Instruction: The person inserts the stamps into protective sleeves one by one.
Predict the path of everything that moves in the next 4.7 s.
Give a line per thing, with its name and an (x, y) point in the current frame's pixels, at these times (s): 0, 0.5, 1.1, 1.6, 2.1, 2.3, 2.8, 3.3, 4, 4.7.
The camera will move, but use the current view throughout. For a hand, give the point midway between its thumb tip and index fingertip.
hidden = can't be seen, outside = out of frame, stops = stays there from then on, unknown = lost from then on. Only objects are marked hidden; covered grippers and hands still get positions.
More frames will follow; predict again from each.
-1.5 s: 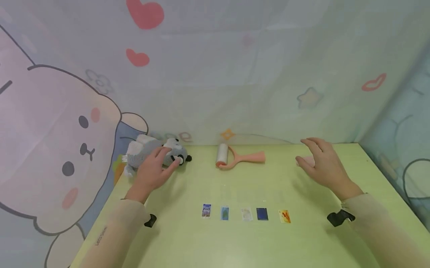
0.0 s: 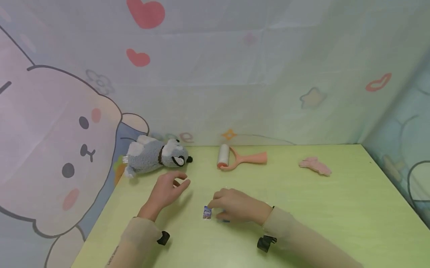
purple stamp: (207, 213) (207, 213) (207, 216) (209, 216) (216, 206) (219, 202) (226, 192) (232, 194) (235, 188) (235, 188)
left hand: (189, 176) (190, 178) (190, 180) (190, 181) (193, 184) (195, 186) (202, 189) stops
right hand: (213, 209) (206, 210) (203, 212) (208, 209) (209, 204) (215, 200) (224, 192) (228, 191) (229, 187) (229, 187)

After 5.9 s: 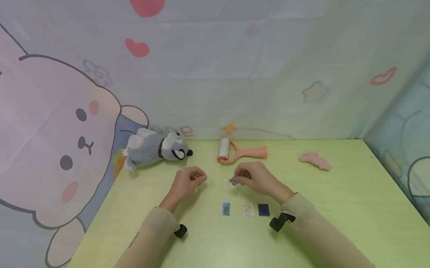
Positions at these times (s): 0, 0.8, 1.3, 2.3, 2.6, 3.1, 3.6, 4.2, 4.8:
purple stamp: (235, 180) (231, 176) (231, 175) (231, 174) stops
clear plastic stamp sleeve: (207, 181) (212, 179) (211, 179) (212, 178) (212, 177) (214, 175) stops

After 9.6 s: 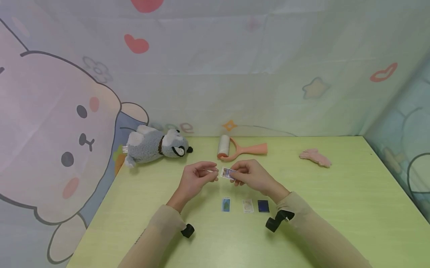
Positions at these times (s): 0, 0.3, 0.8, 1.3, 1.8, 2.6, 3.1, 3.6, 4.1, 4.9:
left hand: (215, 167) (216, 167) (216, 168) (217, 169) (219, 171) (223, 175) (220, 173) (222, 173) (224, 174) (226, 173)

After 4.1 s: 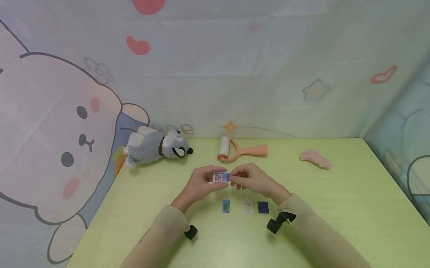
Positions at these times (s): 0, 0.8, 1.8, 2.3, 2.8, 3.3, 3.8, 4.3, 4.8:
purple stamp: (222, 177) (222, 177) (223, 178) (213, 177) (206, 181) (205, 185) stops
clear plastic stamp sleeve: (218, 178) (219, 177) (221, 178) (213, 178) (206, 183) stops
left hand: (224, 175) (226, 174) (222, 172) (212, 171) (203, 175) (201, 179) (202, 179) (203, 177) (207, 172)
right hand: (227, 176) (228, 177) (228, 177) (231, 177) (234, 177) (235, 178) (235, 180) (233, 183) (227, 192)

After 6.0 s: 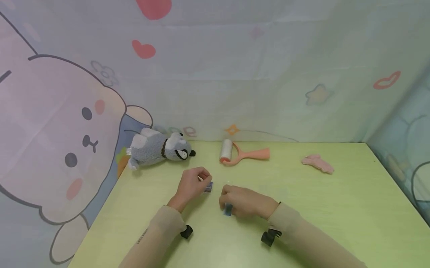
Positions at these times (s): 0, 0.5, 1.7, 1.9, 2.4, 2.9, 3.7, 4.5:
light blue stamp: (228, 210) (230, 209) (244, 191) (243, 190) (243, 189) (244, 189) (243, 187) (245, 180)
left hand: (210, 175) (210, 174) (222, 186) (222, 187) (225, 189) (226, 187) (225, 185) (224, 177)
right hand: (225, 205) (225, 204) (239, 187) (240, 186) (240, 185) (241, 186) (241, 184) (241, 177)

